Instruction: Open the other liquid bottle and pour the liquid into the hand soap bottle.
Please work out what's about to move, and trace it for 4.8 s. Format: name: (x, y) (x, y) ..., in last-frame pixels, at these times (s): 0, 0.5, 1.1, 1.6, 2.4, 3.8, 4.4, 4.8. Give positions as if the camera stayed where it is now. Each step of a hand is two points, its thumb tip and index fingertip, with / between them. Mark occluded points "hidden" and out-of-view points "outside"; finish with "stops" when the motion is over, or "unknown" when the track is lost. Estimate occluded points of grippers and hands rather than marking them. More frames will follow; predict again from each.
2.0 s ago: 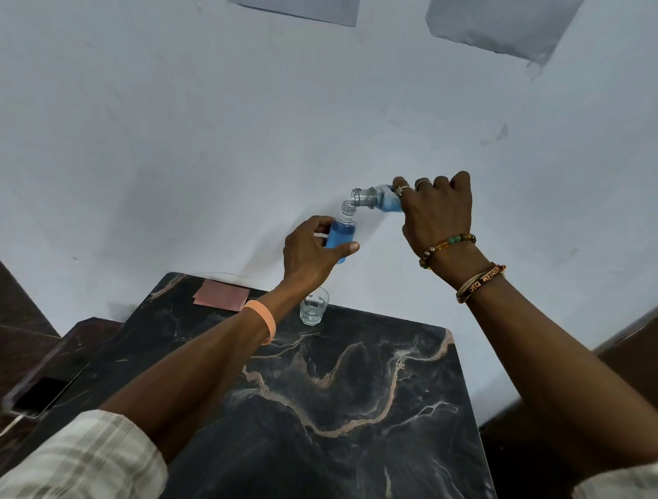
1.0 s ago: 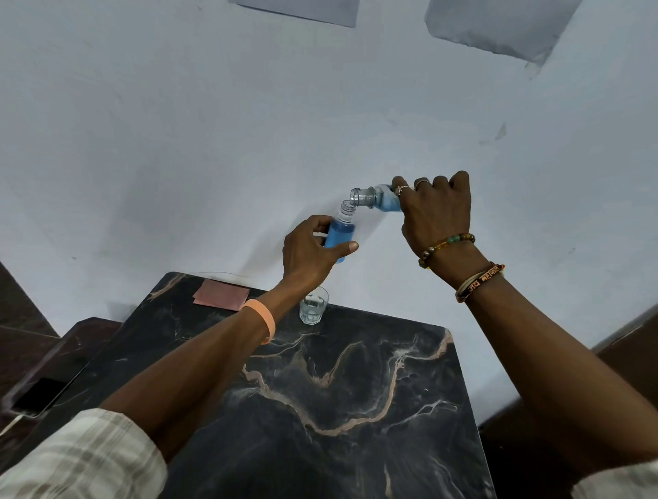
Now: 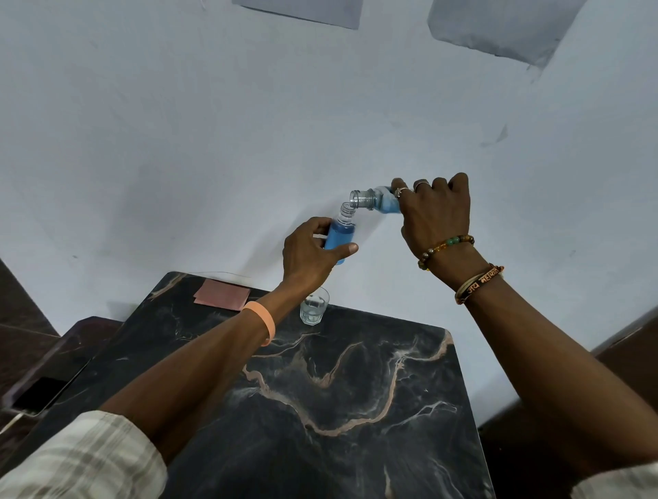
large clear liquid bottle: (398, 201) (398, 201) (399, 199) (397, 199) (397, 199) (396, 199) (396, 200) (388, 225)
right hand: (419, 203)/(406, 181) (420, 203)/(407, 181) (420, 201)/(408, 181) (418, 201)/(405, 178) (418, 203)/(405, 181) (417, 201)/(404, 180) (418, 202)/(404, 179) (395, 237)/(390, 211)

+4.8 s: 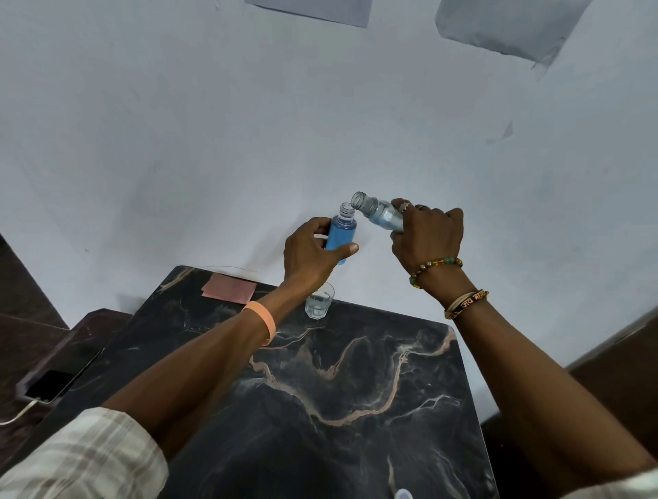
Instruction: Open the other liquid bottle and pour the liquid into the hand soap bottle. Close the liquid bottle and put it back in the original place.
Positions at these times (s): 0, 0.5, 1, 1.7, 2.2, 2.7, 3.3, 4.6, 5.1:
small blue hand soap bottle: (341, 233) (312, 296) (282, 360) (277, 386) stops
large clear liquid bottle: (394, 219) (342, 306) (306, 361) (298, 370) (311, 356) (383, 330) (394, 387) stops
translucent white bottle cap: (403, 494) (403, 494) (403, 494) (403, 494) (403, 494) (403, 494) (403, 494) (403, 494) outside
left hand: (355, 240)/(331, 221) (325, 312)/(308, 289) (292, 381)/(280, 356) (285, 404)/(278, 378) (279, 383)/(277, 340) (366, 351)/(372, 314) (383, 418)/(382, 368) outside/(406, 475) outside
right hand: (401, 231)/(396, 206) (330, 317)/(344, 302) (293, 371)/(308, 361) (286, 380)/(300, 373) (303, 366)/(314, 352) (372, 339)/(384, 333) (386, 397)/(400, 385) (393, 429)/(420, 412) outside/(396, 498)

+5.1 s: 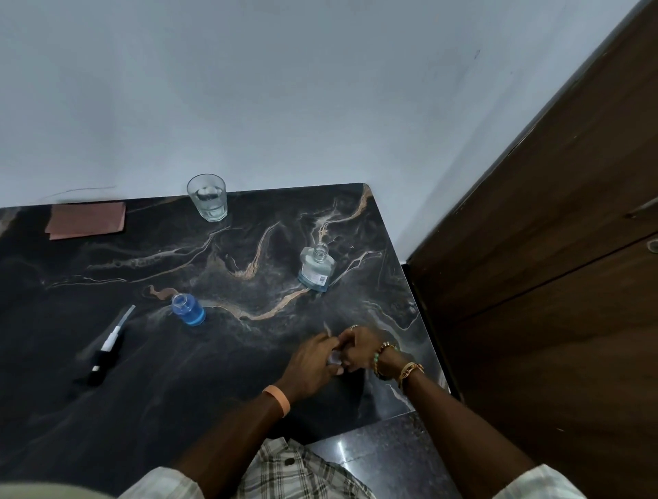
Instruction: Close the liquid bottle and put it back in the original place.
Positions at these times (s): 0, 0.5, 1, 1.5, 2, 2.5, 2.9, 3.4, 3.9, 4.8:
translucent white bottle cap: (335, 358) (292, 228) (315, 244) (321, 249) (321, 244) (319, 245) (320, 245) (322, 247) stops
left hand: (345, 369)/(342, 354) (300, 229)/(293, 216) (323, 248)/(319, 231) (329, 253)/(325, 235) (338, 246)/(329, 228) (332, 253)/(330, 235) (332, 250)/(333, 232) (334, 246)/(332, 233) (330, 251)/(333, 238) (337, 252)/(335, 250)
right hand: (342, 361)/(336, 353) (317, 270)/(343, 233) (307, 270)/(317, 260) (317, 266)/(323, 267) (311, 267)/(323, 265) (313, 270)/(320, 261) (312, 270)/(320, 262) (315, 267)/(320, 262) (310, 266)/(319, 263) (317, 264)/(323, 267)

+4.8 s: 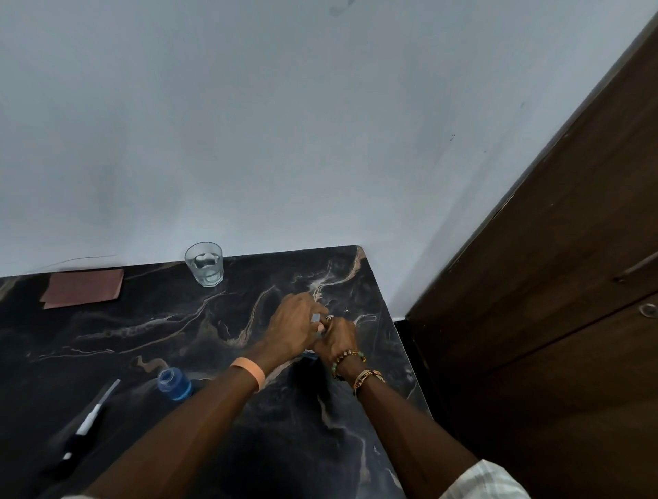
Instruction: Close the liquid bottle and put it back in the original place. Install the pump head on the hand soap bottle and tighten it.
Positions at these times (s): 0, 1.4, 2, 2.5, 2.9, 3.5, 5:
large clear liquid bottle: (313, 347) (316, 335) stops
black pump head with white tube: (84, 427) (84, 427) (84, 427) (81, 429) (68, 433) (64, 355) (163, 341)
left hand: (328, 323)/(326, 320) (303, 327)/(304, 290) (156, 319)/(145, 297) (63, 473)/(47, 434) (61, 460)/(61, 441) (46, 370)/(45, 351) (160, 348)/(163, 332)
right hand: (309, 333)/(315, 336) (298, 357)/(315, 315) (217, 374)/(226, 340) (78, 457)/(74, 437) (78, 449)/(62, 434) (87, 364)/(76, 340) (161, 360)/(168, 352)

